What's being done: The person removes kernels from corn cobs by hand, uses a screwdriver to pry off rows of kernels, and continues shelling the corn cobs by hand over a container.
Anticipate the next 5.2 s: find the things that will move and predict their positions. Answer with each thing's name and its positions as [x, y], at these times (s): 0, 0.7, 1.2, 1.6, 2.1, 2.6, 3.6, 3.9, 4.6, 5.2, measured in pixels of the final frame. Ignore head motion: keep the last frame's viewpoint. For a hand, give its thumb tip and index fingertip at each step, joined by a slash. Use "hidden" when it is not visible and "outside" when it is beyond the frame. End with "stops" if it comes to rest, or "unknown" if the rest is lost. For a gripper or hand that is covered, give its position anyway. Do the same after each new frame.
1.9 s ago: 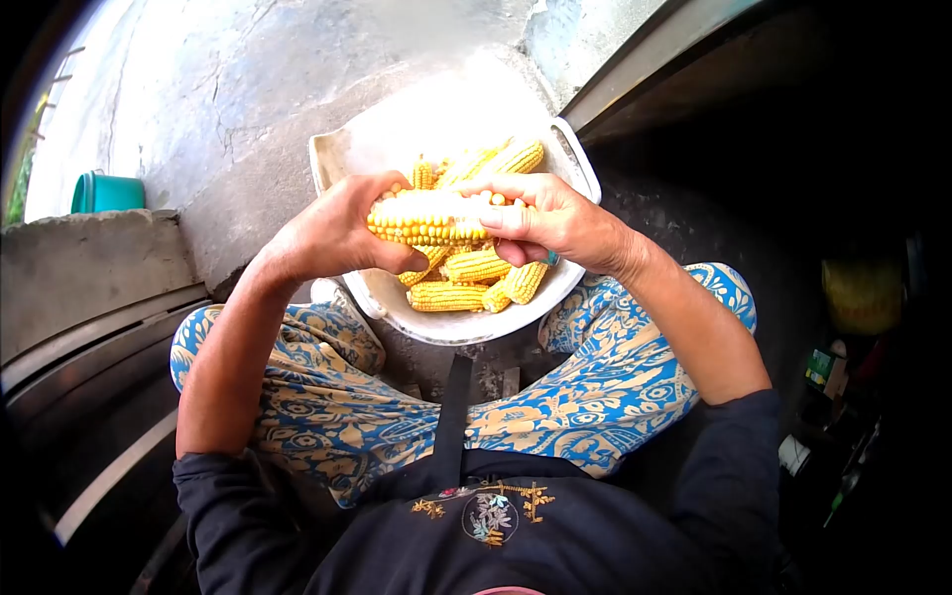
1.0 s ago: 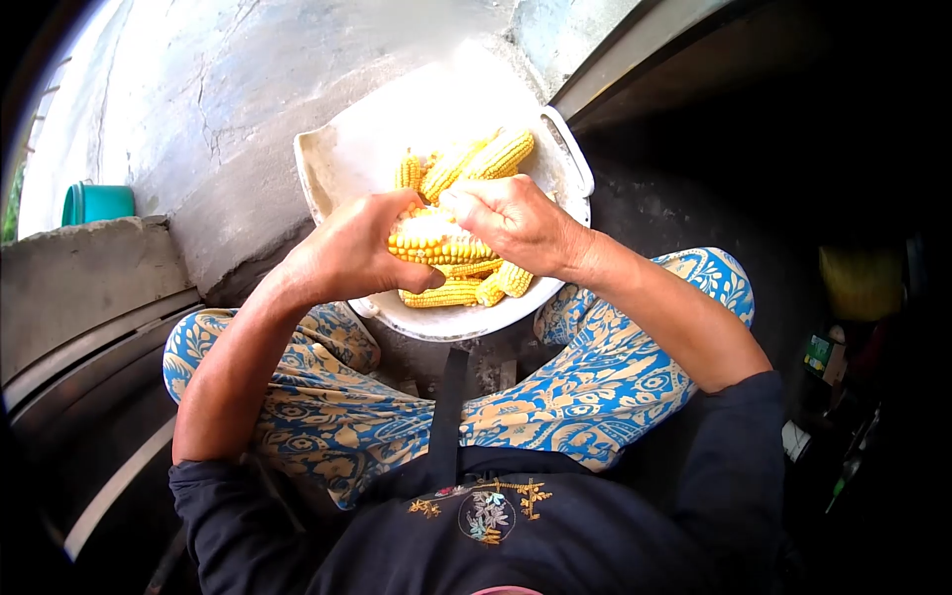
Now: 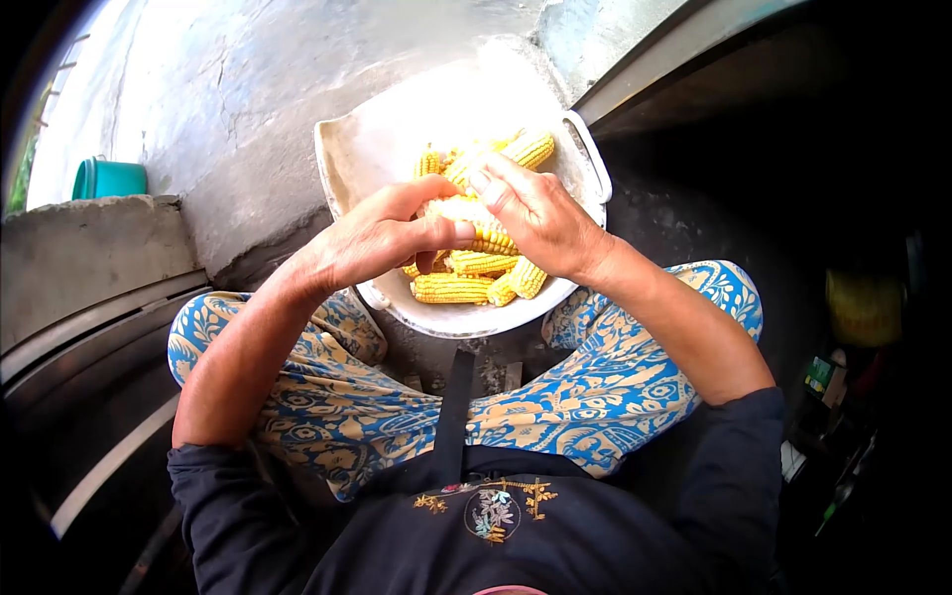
partly shelled yellow corn cob: [469, 226] [468, 232] [460, 228] [468, 226] [467, 239] [466, 240] [473, 230] [457, 224] [444, 214] [463, 217]
left hand: [479, 225]/[462, 224] [459, 176]/[467, 215] [475, 254]/[464, 202] [476, 258]/[460, 204] [469, 264]/[467, 210] [468, 268]/[462, 216] [476, 259]/[465, 216] [459, 257]/[448, 210] [435, 246]/[435, 207] [445, 250]/[444, 205]
right hand: [482, 181]/[485, 184] [483, 182]/[486, 194] [454, 216]/[483, 214] [470, 189]/[461, 199] [447, 227]/[467, 211] [455, 205]/[461, 216] [470, 199]/[464, 214] [466, 204]/[473, 222] [477, 217]/[475, 209] [503, 164]/[476, 200]

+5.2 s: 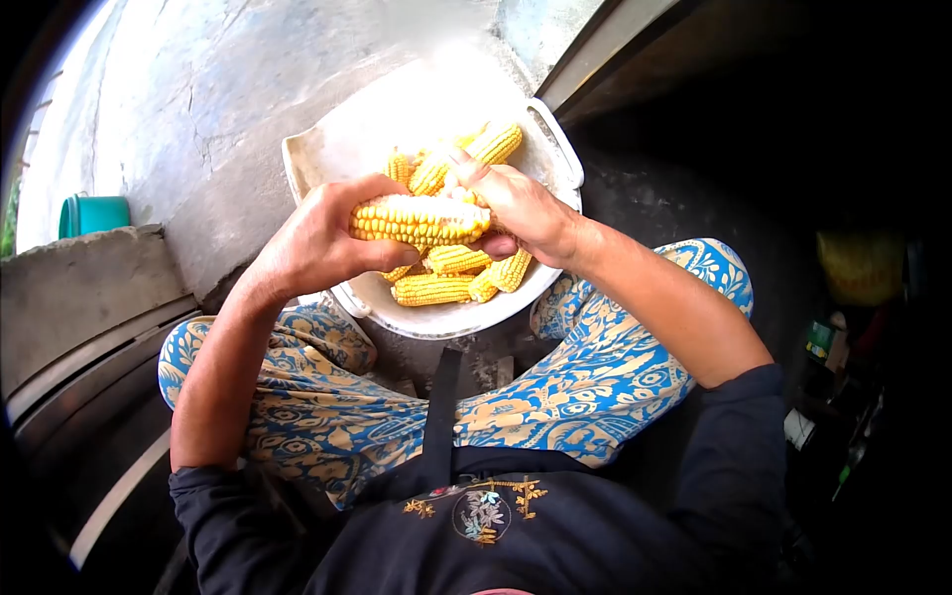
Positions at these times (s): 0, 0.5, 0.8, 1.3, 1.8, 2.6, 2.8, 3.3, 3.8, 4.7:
partly shelled yellow corn cob: [421, 220] [408, 212] [400, 199] [425, 224] [431, 232] [432, 225] [437, 208] [422, 212] stops
teal-handled screwdriver: hidden hidden [515, 241] hidden hidden hidden hidden hidden hidden [415, 240]
left hand: [405, 255]/[402, 209] [404, 245]/[401, 210] [397, 238]/[392, 209] [425, 258]/[415, 218] [422, 267]/[411, 224] [435, 271]/[406, 178] [361, 229]/[395, 159] unknown
right hand: [456, 161]/[435, 201] [454, 165]/[437, 176] [441, 171]/[443, 197] [416, 217]/[439, 214] [426, 181]/[431, 208] [428, 181]/[418, 199] [431, 161]/[427, 178] [404, 210]/[428, 218] [398, 214]/[424, 220] [387, 198]/[398, 210]

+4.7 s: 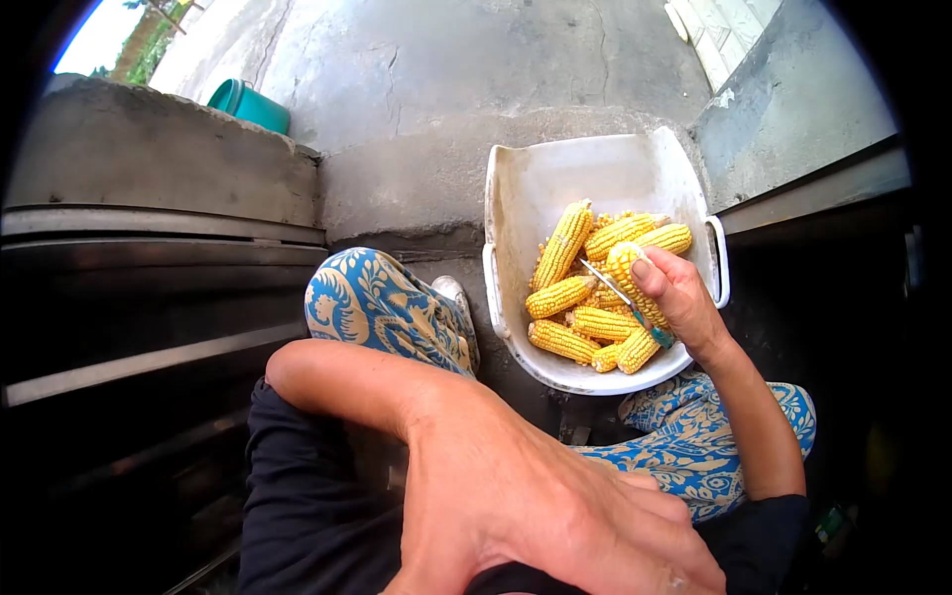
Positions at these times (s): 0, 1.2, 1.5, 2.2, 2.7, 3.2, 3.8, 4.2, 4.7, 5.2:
partly shelled yellow corn cob: [637, 283] [644, 280] [661, 275] [663, 279] [658, 281] [654, 288] [660, 295] [648, 278] [646, 287] [651, 282]
teal-handled screwdriver: [628, 303] hidden hidden [682, 331] hidden hidden hidden hidden hidden hidden
left hand: outside/[654, 591] [650, 307]/[644, 251] [665, 298]/[656, 234] [660, 309]/[672, 231] [667, 314]/[663, 247] [650, 311]/[654, 250] [663, 320]/[645, 262] [648, 302]/[640, 249] [650, 313]/[641, 265] [662, 296]/[649, 262]
right hand: [633, 263]/[615, 271] [656, 267]/[630, 279] [687, 249]/[638, 253] [690, 257]/[644, 245] [688, 254]/[635, 241] [662, 259]/[627, 256] [688, 252]/[655, 270] [672, 263]/[636, 280] [676, 247]/[629, 268] [677, 265]/[636, 275]

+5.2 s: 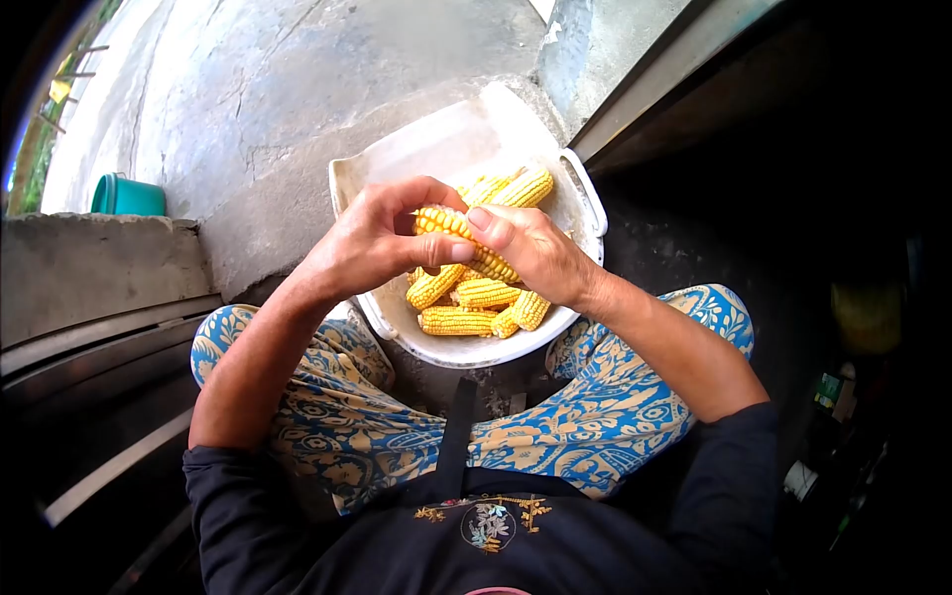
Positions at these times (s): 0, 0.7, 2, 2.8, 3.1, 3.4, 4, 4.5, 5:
partly shelled yellow corn cob: [466, 241] [458, 219] [466, 250] [461, 246] [467, 262] [473, 262] [474, 262] [481, 251] [471, 254]
left hand: [471, 252]/[461, 222] [449, 218]/[438, 200] [458, 287]/[446, 256] [451, 282]/[445, 248] [469, 294]/[449, 261] [472, 295]/[452, 254] [478, 297]/[457, 233] [469, 233]/[471, 242] [457, 220]/[466, 241]
right hand: [480, 215]/[459, 239] [495, 186]/[477, 245] [499, 188]/[478, 240] [487, 208]/[481, 243] [456, 252]/[481, 256] [472, 222]/[464, 242] [469, 221]/[463, 241] [483, 204]/[491, 215] [476, 217]/[487, 220]

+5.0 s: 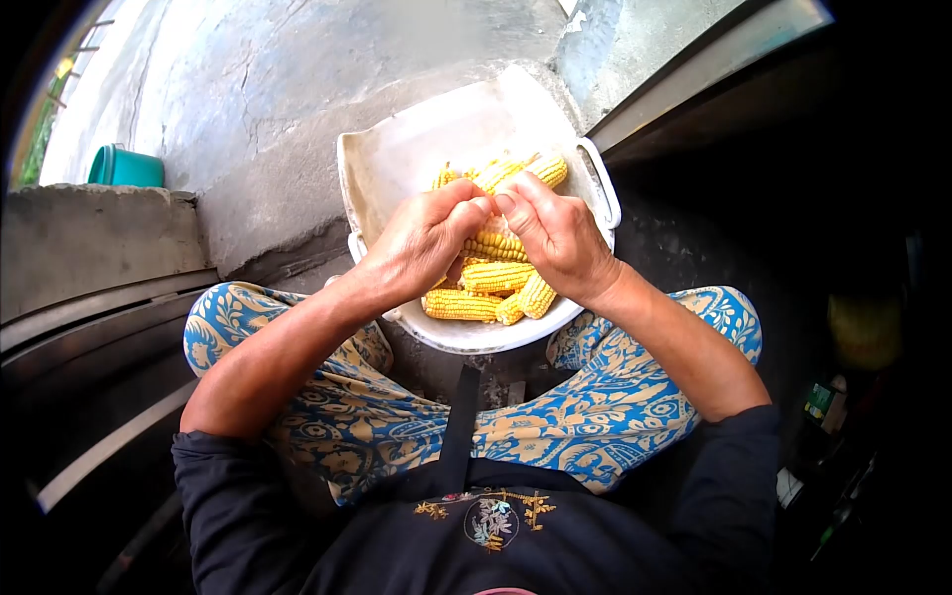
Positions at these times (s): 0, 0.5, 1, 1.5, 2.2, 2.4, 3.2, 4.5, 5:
partly shelled yellow corn cob: [494, 237] [495, 195] [472, 213] [479, 234] [476, 244] [477, 239] [474, 226] [480, 216] [479, 215]
teal-handled screwdriver: hidden hidden [534, 252] hidden hidden hidden hidden hidden [552, 263]
left hand: [483, 200]/[487, 222] [515, 208]/[500, 185] [486, 245]/[493, 215] [491, 286]/[496, 261] [471, 294]/[488, 269] [472, 289]/[491, 262] [464, 268]/[476, 234] [479, 255]/[487, 232] [490, 251]/[494, 230]
right hand: [504, 198]/[512, 202] [525, 180]/[515, 187] [496, 196]/[503, 197] [494, 223]/[493, 234] [504, 265]/[485, 258] [501, 254]/[489, 254] [502, 212]/[489, 245] [488, 211]/[485, 221] [504, 187]/[486, 214]

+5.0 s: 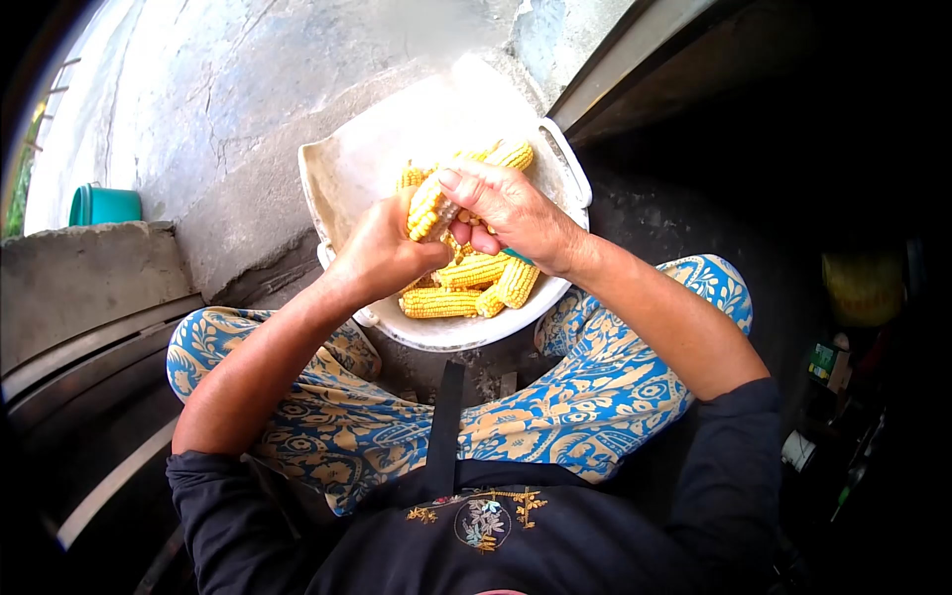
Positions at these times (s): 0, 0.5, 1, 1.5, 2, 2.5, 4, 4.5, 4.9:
partly shelled yellow corn cob: [430, 211] [421, 220] [417, 212] [459, 200] [460, 179] [447, 190] [425, 208] [420, 214] [422, 217]
left hand: [447, 246]/[449, 224] [449, 214]/[454, 212] [426, 168]/[437, 184] [416, 167]/[427, 186] [399, 167]/[402, 163] [359, 146]/[355, 112] [132, 391]/[131, 166] [174, 389]/[158, 229] [200, 411]/[177, 242]
right hand: [448, 179]/[435, 209] [464, 178]/[435, 188] [450, 191]/[434, 190] [451, 156]/[426, 186] [465, 132]/[436, 176] [455, 142]/[441, 192] [405, 183]/[406, 206] [403, 191]/[412, 214] [405, 197]/[412, 217]

